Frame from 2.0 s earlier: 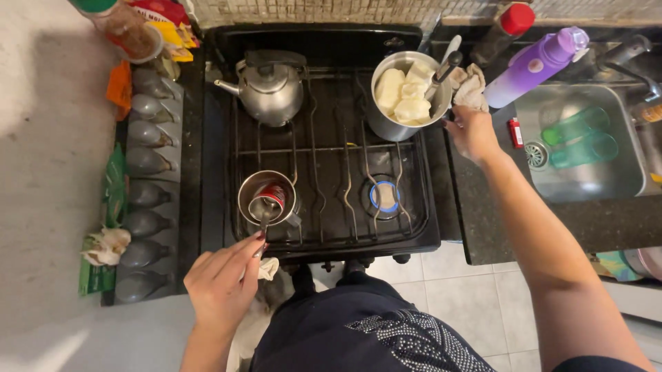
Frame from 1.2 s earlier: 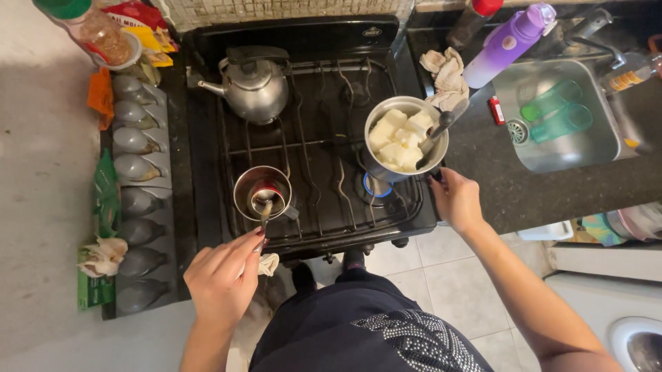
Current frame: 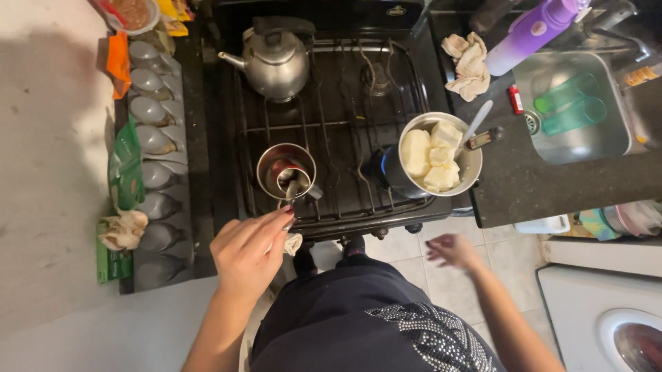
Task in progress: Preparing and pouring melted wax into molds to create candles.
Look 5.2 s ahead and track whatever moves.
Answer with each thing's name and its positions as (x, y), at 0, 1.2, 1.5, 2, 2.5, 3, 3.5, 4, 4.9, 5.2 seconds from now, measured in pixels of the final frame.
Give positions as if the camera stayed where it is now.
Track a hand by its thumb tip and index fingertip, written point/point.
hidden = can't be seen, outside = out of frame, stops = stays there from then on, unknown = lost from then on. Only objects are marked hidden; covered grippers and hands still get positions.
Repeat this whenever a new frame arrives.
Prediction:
metal table knife: (290, 196) (277, 197) (273, 194) (292, 202) (310, 175) (328, 183) (328, 187) (331, 167) stops
small stained white rag: (293, 244) (281, 247) (280, 244) (289, 235) (306, 285) (263, 264) (269, 145) (286, 157) (284, 160) (287, 165)
left hand: (283, 221)/(286, 211) (279, 222)/(281, 215) (278, 217)/(278, 210) (293, 208)/(289, 202) (290, 292)/(292, 280) (247, 229)/(244, 231) (255, 163)/(252, 140) (270, 172)/(285, 154) (275, 170)/(285, 162) (282, 172)/(282, 161)
right hand: (428, 242)/(430, 243) (412, 240)/(409, 240) (397, 255)/(409, 264) (300, 207)/(291, 192) (310, 180)/(309, 173) (329, 188)/(327, 180) (327, 191)/(322, 184) (341, 167)/(336, 160) stops

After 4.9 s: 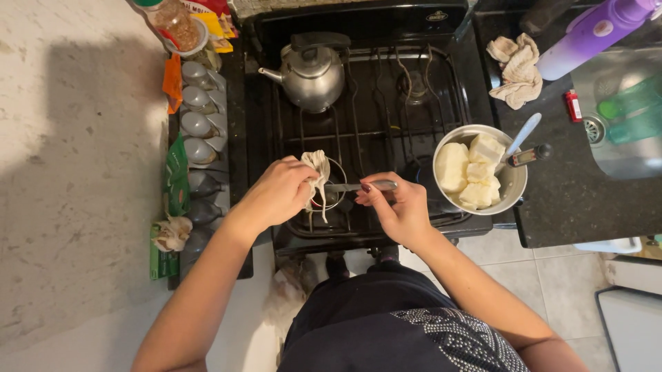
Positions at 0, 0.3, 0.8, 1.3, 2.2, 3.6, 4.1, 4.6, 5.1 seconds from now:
small red tin can: (322, 196) (325, 194) (330, 191) (331, 181) (334, 185) outside outside outside outside
metal table knife: (359, 187) (360, 186) (361, 196) (366, 187) (369, 182) outside outside outside outside
small stained white rag: (316, 174) (318, 178) (323, 169) (325, 154) (327, 154) outside outside outside outside
left hand: (306, 184)/(316, 176) (313, 184)/(314, 174) (313, 190)/(316, 181) (313, 176)/(316, 165) (317, 175)/(318, 162) outside outside outside outside
right hand: (369, 186)/(365, 181) (371, 184)/(368, 180) (363, 199)/(366, 192) (369, 192)/(370, 183) (367, 189)/(366, 178) outside outside outside outside

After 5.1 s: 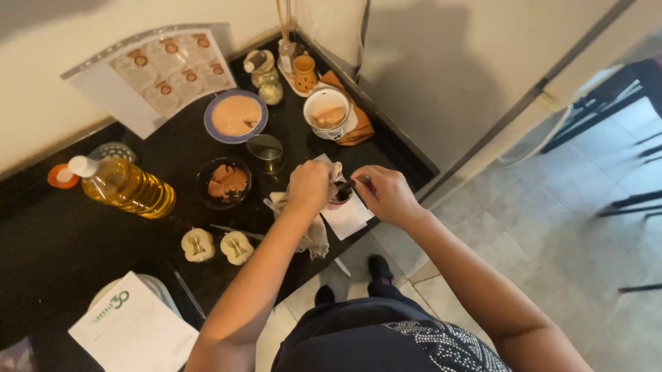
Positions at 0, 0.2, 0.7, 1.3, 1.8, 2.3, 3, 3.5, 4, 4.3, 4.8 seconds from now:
metal table knife: (356, 182) (351, 175) (362, 164) (389, 154) (357, 177) (350, 174) stops
small stained white rag: (333, 168) (329, 174) (276, 282) (285, 275) (284, 272) (286, 260) (286, 263) (269, 288) stops
frayed beige cloth: (308, 232) (308, 232) (308, 232) (308, 232) (308, 232) (308, 232) (308, 232) (308, 232) (302, 216) (302, 222) (299, 216)
plastic pipette: hidden (279, 207) (279, 207) (279, 207) (279, 207) (279, 207) (268, 208) (362, 120) (367, 136) (374, 135) (365, 150)
left hand: (331, 189)/(330, 182) (322, 184)/(323, 179) (276, 276)/(268, 266) (284, 271)/(279, 263) (278, 271)/(275, 262) (277, 270)/(274, 256) (268, 278)/(254, 266) (290, 234)/(258, 230) (287, 219)/(275, 202) (285, 213)/(276, 212) (282, 220)/(277, 222)
right hand: (359, 184)/(357, 178) (354, 176)/(350, 171) (372, 159)/(367, 155) (418, 133)/(413, 134) (382, 176)/(379, 172) (329, 181)/(317, 176) (268, 214)/(280, 205) (376, 110)/(374, 104) (379, 126)/(378, 120) (386, 123)/(386, 118) (374, 142)/(373, 133)

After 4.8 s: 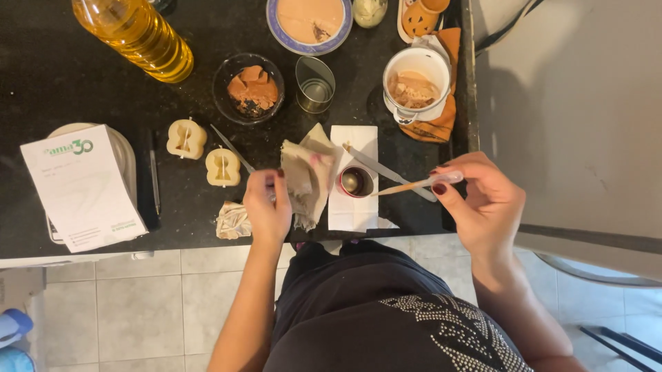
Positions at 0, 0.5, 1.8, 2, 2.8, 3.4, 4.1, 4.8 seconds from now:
small red tin can: (355, 182) (355, 182) (355, 182) (371, 178) (391, 189) (378, 194) (328, 230) (211, 249)
frayed beige cloth: (306, 176) (309, 176) (313, 180) (309, 181) (332, 182) (324, 170) (287, 207) (200, 232)
plastic pipette: (419, 185) (381, 184) (380, 188) (391, 189) (409, 187) (410, 201) (355, 238) (196, 255)
left hand: (282, 177)/(276, 175) (307, 187)/(302, 191) (340, 202)/(332, 171) (352, 206)/(345, 172) (372, 213)/(364, 167) (386, 201)/(373, 168) (336, 231)/(296, 219) (220, 253)/(153, 239)
right hand: (438, 183)/(444, 172) (399, 186)/(407, 174) (389, 195)/(393, 183) (396, 198)/(399, 185) (412, 192)/(414, 182) (420, 208)/(427, 197) (365, 237)/(370, 234) (203, 266)/(189, 247)

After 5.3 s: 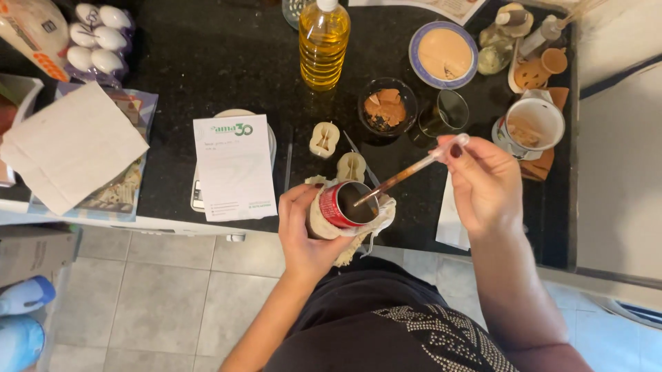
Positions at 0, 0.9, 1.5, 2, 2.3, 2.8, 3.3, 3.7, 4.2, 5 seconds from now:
small red tin can: (350, 205) (309, 212) (316, 205) (318, 203) (319, 202) (315, 203) (301, 208) (301, 207) (302, 205) (334, 205)
frayed beige cloth: (328, 220) (299, 206) (301, 200) (304, 199) (304, 197) (301, 198) (293, 200) (292, 200) (294, 198) (307, 194)
plastic pipette: (412, 170) (385, 148) (373, 158) (374, 158) (373, 158) (387, 152) (356, 143) (351, 148) (363, 150) (369, 212)
left hand: (360, 221)/(319, 189) (324, 234)/(289, 213) (327, 231)/(291, 209) (329, 230)/(293, 208) (330, 228)/(294, 206) (329, 230)/(292, 207) (319, 228)/(284, 211) (319, 228)/(284, 209) (322, 228)/(286, 208) (342, 220)/(310, 196)
right hand: (456, 151)/(452, 141) (402, 139)/(401, 133) (389, 153)/(389, 147) (389, 152)/(390, 146) (390, 152)/(390, 146) (406, 143)/(407, 137) (357, 143)/(357, 134) (355, 152)/(353, 143) (370, 145)/(369, 136) (381, 221)/(385, 212)

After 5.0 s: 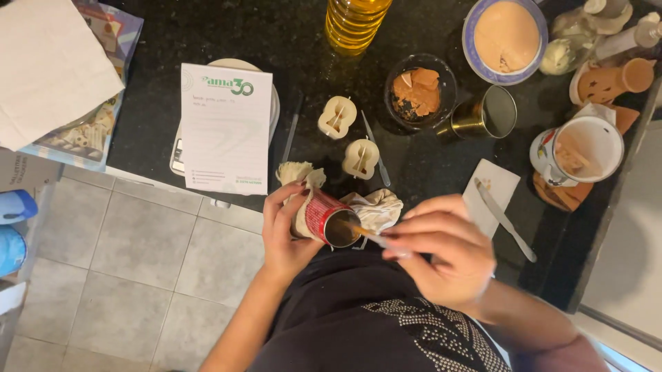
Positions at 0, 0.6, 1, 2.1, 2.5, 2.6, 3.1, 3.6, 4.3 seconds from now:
small red tin can: (332, 220) (337, 223) (337, 213) (371, 283) (525, 257) (533, 249) (547, 245) (541, 246) (541, 246)
frayed beige cloth: (303, 186) (306, 184) (308, 181) (326, 212) (434, 218) (463, 215) (452, 215) (468, 230) (468, 230)
plastic pipette: (372, 237) (362, 224) (397, 198) (531, 189) outside outside outside (655, 272) (575, 254)
apple-half shaped wax candle: (361, 158) (361, 158) (361, 158) (361, 158) (361, 158) (361, 158) (361, 158) (361, 162) (393, 227)
left hand: (338, 223)/(306, 192) (340, 225)/(307, 197) (341, 219)/(306, 189) (357, 292)/(330, 244) (487, 272)/(493, 230) (508, 266)/(506, 225) (491, 256)/(496, 207) (385, 182)/(352, 160) (402, 251)/(384, 216)
right hand: (385, 250)/(393, 243) (364, 229)/(370, 217) (430, 195)/(431, 180) (598, 205)/(590, 191) outside outside outside outside outside/(638, 258)

